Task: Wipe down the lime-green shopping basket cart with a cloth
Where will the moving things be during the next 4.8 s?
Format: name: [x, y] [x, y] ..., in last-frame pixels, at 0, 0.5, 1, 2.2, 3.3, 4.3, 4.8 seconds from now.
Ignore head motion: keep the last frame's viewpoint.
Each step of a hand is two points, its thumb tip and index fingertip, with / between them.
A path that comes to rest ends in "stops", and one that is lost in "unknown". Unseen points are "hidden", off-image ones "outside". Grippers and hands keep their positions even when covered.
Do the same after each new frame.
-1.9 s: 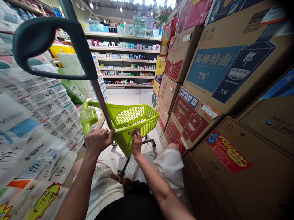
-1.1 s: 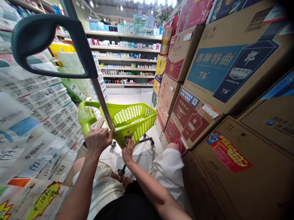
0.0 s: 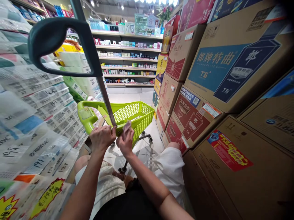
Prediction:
lime-green shopping basket cart: [122, 122] [121, 121] [118, 122] [113, 120] [119, 121] [122, 120] [121, 118]
small pinkish-gray cloth: [126, 127] [118, 127] [119, 121] [124, 130] [136, 120] [141, 110] [147, 121]
left hand: [115, 128]/[111, 133] [89, 124]/[99, 130] [99, 126]/[107, 133] [107, 124]/[110, 122] [108, 122]/[111, 125] [117, 123]/[116, 130] [126, 125]/[124, 132]
right hand: [123, 138]/[127, 127] [120, 131]/[114, 125] [117, 122]/[116, 114] [129, 132]/[121, 128] [134, 122]/[133, 120] [139, 112]/[139, 109] [146, 116]/[151, 112]

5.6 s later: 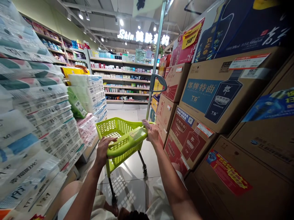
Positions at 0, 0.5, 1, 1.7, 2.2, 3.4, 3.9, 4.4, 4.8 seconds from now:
lime-green shopping basket cart: [121, 137] [120, 137] [118, 138] [119, 139] [122, 143] [123, 144] [123, 144] [123, 145] [124, 143]
small pinkish-gray cloth: [147, 125] [115, 145] [127, 145] [148, 149] [170, 142] [152, 134] [157, 140] [154, 137] [151, 134]
right hand: [147, 126]/[145, 126] [124, 147]/[124, 148] [131, 147]/[129, 147] [133, 143]/[133, 142] [162, 140]/[166, 133] [151, 138]/[152, 133] [151, 139]/[152, 135] unknown

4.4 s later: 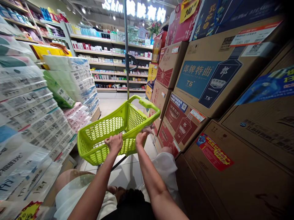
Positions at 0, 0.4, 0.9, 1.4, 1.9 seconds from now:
small pinkish-gray cloth: [147, 124] [145, 121] [138, 129] [137, 130] [119, 141]
left hand: [122, 132]/[122, 138] [112, 135]/[111, 141] [110, 139]/[109, 146] [109, 139]/[108, 146] [112, 140]/[113, 145]

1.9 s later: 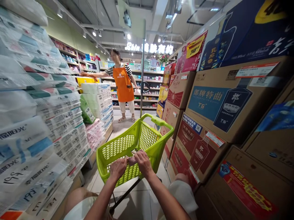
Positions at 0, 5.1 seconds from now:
left hand: [125, 158]/[125, 164] [122, 161]/[120, 169]

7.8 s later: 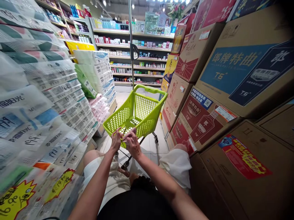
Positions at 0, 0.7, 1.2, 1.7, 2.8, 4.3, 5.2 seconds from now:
small pinkish-gray cloth: [130, 134] [143, 130] [149, 125] [154, 124] [147, 127] [145, 137] [147, 134]
left hand: [118, 131]/[124, 133] [121, 134]/[127, 134] [124, 137]/[128, 142] [127, 139]/[131, 134] [133, 142]/[135, 140] [129, 135]/[127, 141] [124, 134]/[123, 140]
right hand: [129, 139]/[127, 137] [141, 134]/[138, 130] [150, 125]/[149, 120] [151, 125]/[152, 119] [146, 131]/[147, 126] [146, 134]/[144, 133] [146, 137]/[145, 131]

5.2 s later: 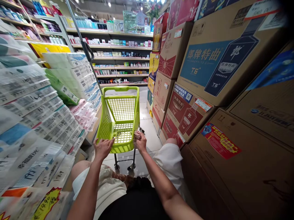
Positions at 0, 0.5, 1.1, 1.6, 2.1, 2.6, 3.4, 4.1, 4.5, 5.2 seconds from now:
lime-green shopping basket cart: [120, 122] [120, 121] [120, 121] [119, 118] [118, 118] [115, 118] [116, 119] [115, 118] stops
small pinkish-gray cloth: [137, 135] [137, 121] [137, 143] [138, 137] [140, 142] [141, 133] [137, 134] [139, 132] [144, 129] [139, 141]
left hand: [113, 139]/[112, 145] [115, 140]/[114, 148] [116, 138]/[115, 146] [119, 136]/[119, 144] [124, 135]/[124, 143] [124, 135]/[123, 141] [121, 138]/[123, 144] [122, 135]/[125, 134] [128, 134]/[129, 136] [133, 134]/[132, 136]
right hand: [137, 138]/[135, 132] [136, 123]/[132, 121] [139, 140]/[137, 136] [138, 141]/[138, 136] [142, 137]/[141, 135] [143, 134]/[143, 130] [135, 136]/[131, 133] [138, 135]/[133, 132] [144, 131]/[142, 126] [141, 138]/[142, 133]

